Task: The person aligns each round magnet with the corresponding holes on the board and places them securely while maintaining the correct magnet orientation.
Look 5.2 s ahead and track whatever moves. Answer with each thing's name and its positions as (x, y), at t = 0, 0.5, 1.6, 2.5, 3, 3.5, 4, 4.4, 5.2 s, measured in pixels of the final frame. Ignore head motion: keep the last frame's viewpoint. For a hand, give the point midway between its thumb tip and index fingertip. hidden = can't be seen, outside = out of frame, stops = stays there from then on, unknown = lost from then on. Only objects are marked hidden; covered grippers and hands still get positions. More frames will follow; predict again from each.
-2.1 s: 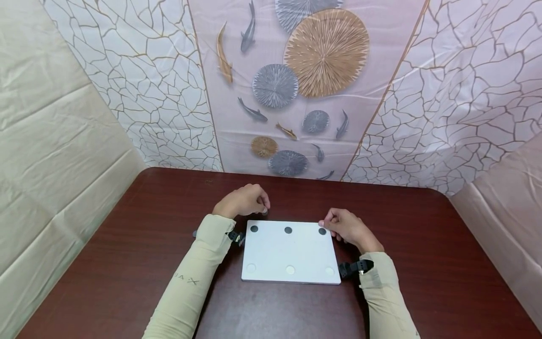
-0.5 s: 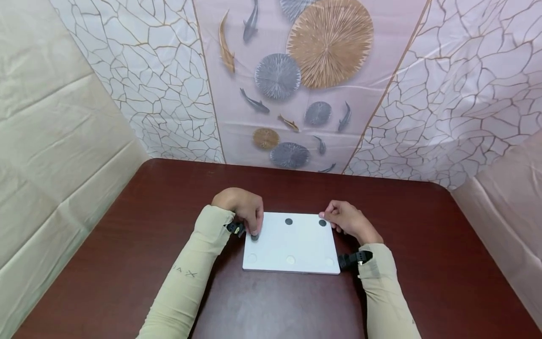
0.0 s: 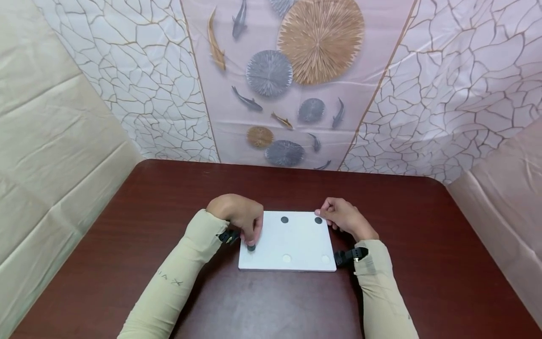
dark round magnet: (252, 248) (248, 258) stops
left hand: (255, 243) (250, 252) (252, 253) (268, 233) (262, 214) (263, 221) stops

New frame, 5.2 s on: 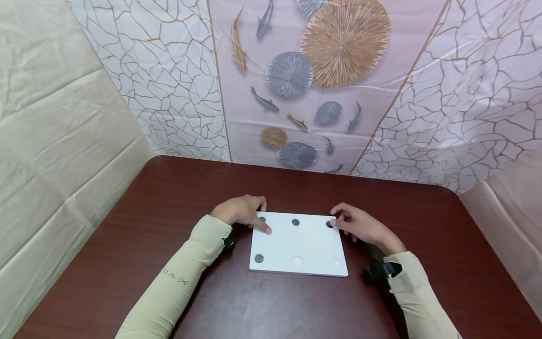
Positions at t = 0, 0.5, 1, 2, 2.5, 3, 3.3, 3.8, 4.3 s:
right hand: (335, 218) (347, 226) (355, 245) (351, 245) (363, 234) (359, 242) (362, 245) (378, 253) unknown

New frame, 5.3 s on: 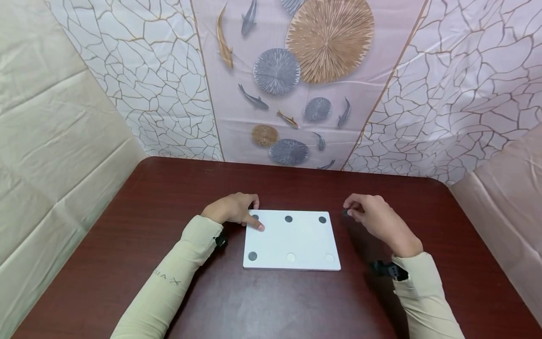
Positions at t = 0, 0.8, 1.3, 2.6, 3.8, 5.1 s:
dark round magnet: (346, 213) (339, 211) (334, 214) (309, 230) (290, 255) (290, 257)
right hand: (352, 211) (346, 209) (341, 212) (316, 227) (297, 249) (306, 234)

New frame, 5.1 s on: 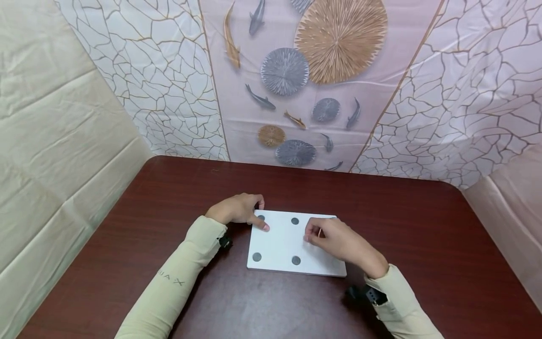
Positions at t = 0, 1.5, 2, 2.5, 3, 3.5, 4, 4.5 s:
dark round magnet: hidden hidden hidden hidden hidden hidden (211, 218) (217, 209)
left hand: (270, 220) (270, 220) (251, 210) (226, 197) (208, 220) (209, 219) (216, 214) (223, 207)
right hand: (312, 237) (336, 217) stops

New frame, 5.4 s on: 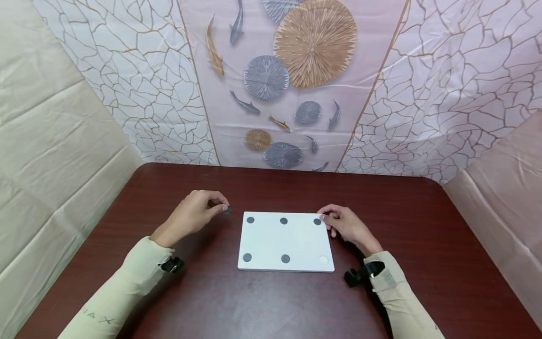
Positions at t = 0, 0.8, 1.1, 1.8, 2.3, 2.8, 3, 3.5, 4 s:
dark round magnet: (227, 211) (256, 208) (268, 214) (285, 223) (299, 235) (304, 244) (303, 249) (304, 256) hidden
left hand: (233, 207) (261, 206) (273, 212) (291, 220) (301, 231) (307, 241) (306, 244) (304, 250) (304, 250)

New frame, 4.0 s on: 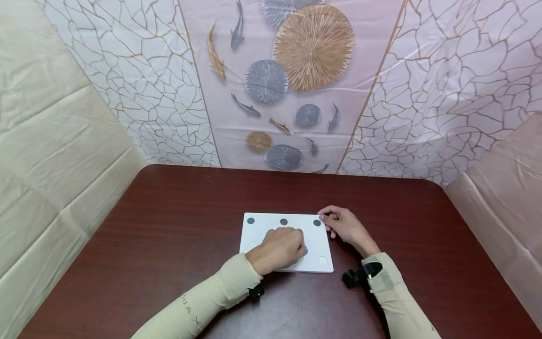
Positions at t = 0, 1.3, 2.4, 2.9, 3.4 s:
dark round magnet: hidden (309, 259) hidden (324, 263) (323, 262)
left hand: (304, 251) (308, 257) (326, 260) (327, 259) (317, 243)

